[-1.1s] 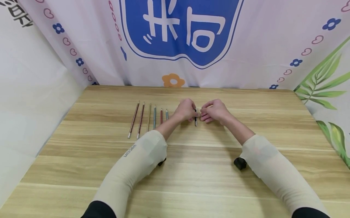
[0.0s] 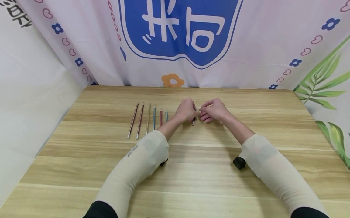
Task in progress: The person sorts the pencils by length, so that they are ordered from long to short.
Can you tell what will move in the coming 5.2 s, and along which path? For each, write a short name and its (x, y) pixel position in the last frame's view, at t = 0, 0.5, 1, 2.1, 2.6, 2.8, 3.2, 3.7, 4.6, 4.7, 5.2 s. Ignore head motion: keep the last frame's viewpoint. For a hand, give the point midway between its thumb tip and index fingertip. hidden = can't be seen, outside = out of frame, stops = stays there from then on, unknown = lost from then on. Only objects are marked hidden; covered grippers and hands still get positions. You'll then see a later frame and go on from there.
short black pencil: (194, 117) (194, 117) (193, 117) (190, 117) (187, 117) (186, 117) (182, 117) (178, 117) (175, 118) stops
left hand: (191, 114) (192, 112) (191, 111) (187, 112) (184, 111) (183, 111) (179, 112) (175, 113) (172, 113) stops
right hand: (196, 109) (196, 109) (195, 109) (191, 110) (188, 110) (187, 110) (186, 111) (185, 111) (177, 112) stops

